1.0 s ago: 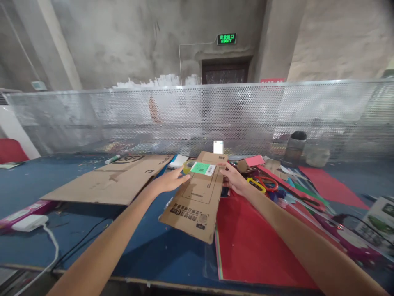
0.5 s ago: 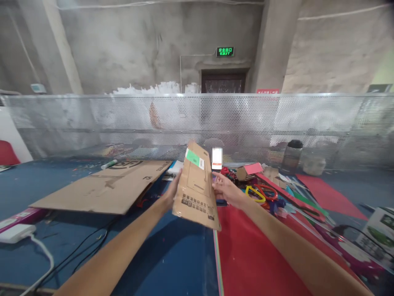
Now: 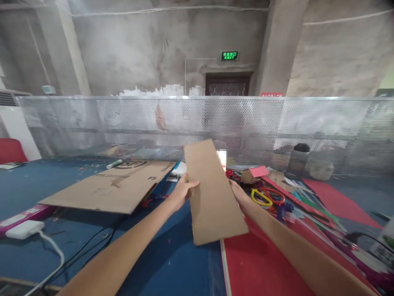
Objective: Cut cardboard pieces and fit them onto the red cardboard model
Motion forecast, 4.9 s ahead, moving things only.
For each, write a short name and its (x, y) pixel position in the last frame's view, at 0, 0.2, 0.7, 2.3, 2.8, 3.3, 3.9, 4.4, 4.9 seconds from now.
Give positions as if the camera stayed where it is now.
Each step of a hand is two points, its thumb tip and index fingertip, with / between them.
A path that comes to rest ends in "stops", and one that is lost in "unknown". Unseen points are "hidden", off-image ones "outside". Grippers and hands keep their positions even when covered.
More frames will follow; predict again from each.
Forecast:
narrow brown cardboard strip: (211, 191) (205, 192) (201, 212) (203, 225) (203, 228) (203, 227) (201, 226) (198, 224) (192, 222)
left hand: (201, 183)/(198, 171) (194, 177)/(194, 169) (195, 188)/(196, 189) (196, 180)/(197, 187) (196, 179)/(195, 184) (201, 185)/(199, 181) (192, 183)/(189, 180) (196, 191)/(194, 187) (196, 185)/(195, 184)
right hand: (221, 178)/(215, 182) (222, 179)/(220, 181) (222, 180)/(220, 182) (210, 189)/(207, 184) (206, 192)/(204, 184) (206, 191)/(204, 182) (213, 195)/(215, 181) (216, 196)/(217, 184) (219, 184)/(221, 177)

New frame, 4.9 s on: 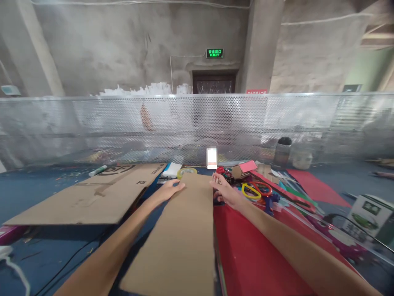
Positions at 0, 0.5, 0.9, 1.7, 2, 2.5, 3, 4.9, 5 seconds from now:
narrow brown cardboard strip: (185, 224) (165, 223) (184, 219) (203, 204) (203, 207) (209, 205) (207, 204) (190, 160) (190, 159)
left hand: (187, 185)/(186, 184) (185, 182)/(188, 183) (183, 178)/(180, 183) (188, 183)/(185, 184) (188, 183)/(183, 187) (176, 184)/(173, 184) (173, 181)/(173, 182) (187, 190)/(190, 179) (188, 192)/(192, 179)
right hand: (210, 182)/(212, 175) (213, 182)/(212, 184) (216, 174)/(214, 177) (216, 179)/(215, 179) (215, 180)/(214, 179) (219, 176)/(219, 178) (218, 176)/(217, 178) unknown

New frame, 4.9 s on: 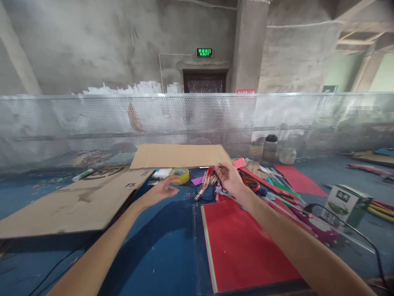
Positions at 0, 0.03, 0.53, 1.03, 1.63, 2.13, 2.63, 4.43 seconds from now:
narrow brown cardboard strip: (180, 160) (180, 159) (157, 166) (167, 176) (144, 161) (156, 167) stops
red cardboard model with long handle: (244, 170) (244, 170) (244, 170) (242, 167) (221, 167) (197, 187) (192, 193) (197, 189)
left hand: (178, 190)/(180, 179) (179, 192)/(182, 179) (166, 175)/(166, 177) (172, 180)/(172, 183) (162, 171)/(161, 173) (174, 174)/(177, 175) (181, 180)/(183, 180) (166, 177)/(168, 177)

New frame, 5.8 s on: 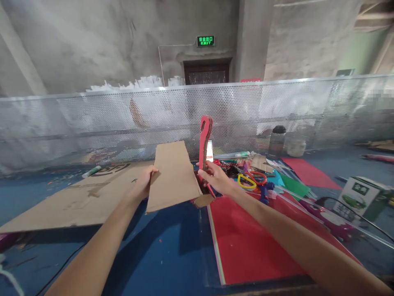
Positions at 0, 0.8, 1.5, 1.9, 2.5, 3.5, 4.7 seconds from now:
narrow brown cardboard strip: (173, 173) (174, 177) (182, 172) (181, 171) (167, 166) (175, 167) (180, 169)
red cardboard model with long handle: (204, 179) (199, 187) (203, 187) (200, 188) (194, 176) (196, 186) (200, 187)
left hand: (159, 172)/(163, 171) (164, 176)/(164, 174) (186, 203)/(193, 181) (172, 193)/(196, 183) (162, 183)/(183, 166) (169, 186)/(192, 176) (173, 191)/(197, 183)
right hand: (198, 172)/(196, 166) (195, 189)/(193, 180) (198, 186)/(198, 179) (198, 186)/(197, 180) (199, 172)/(198, 166) (198, 183)/(194, 174) (203, 183)/(198, 175)

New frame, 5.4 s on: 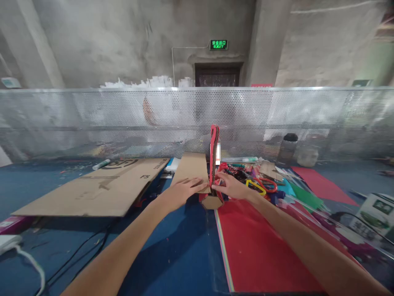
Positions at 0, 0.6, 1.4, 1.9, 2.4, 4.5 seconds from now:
narrow brown cardboard strip: (191, 170) (190, 146) (203, 149) (188, 158) (188, 157) (163, 147)
red cardboard model with long handle: (212, 188) (208, 189) (205, 193) stops
yellow-handled scissors: (255, 187) (255, 187) (255, 187) (255, 187) (255, 187) (254, 166)
left hand: (182, 191)/(208, 184) (186, 178)/(204, 172) (199, 191)/(213, 180) (186, 168)/(186, 166) (184, 169)/(184, 165) (171, 160)/(168, 155)
right hand: (211, 186)/(210, 181) (212, 188)/(209, 186) (216, 170)/(214, 171) (212, 175)/(208, 175) (212, 181)/(207, 176) (248, 162)/(243, 171)

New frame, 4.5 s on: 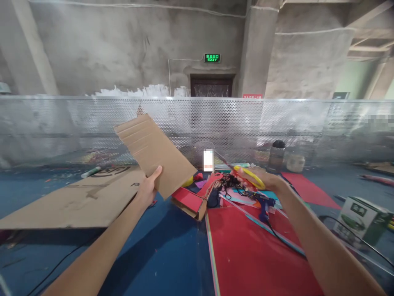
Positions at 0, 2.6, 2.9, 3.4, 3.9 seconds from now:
yellow-handled scissors: (243, 173) hidden (215, 188) stops

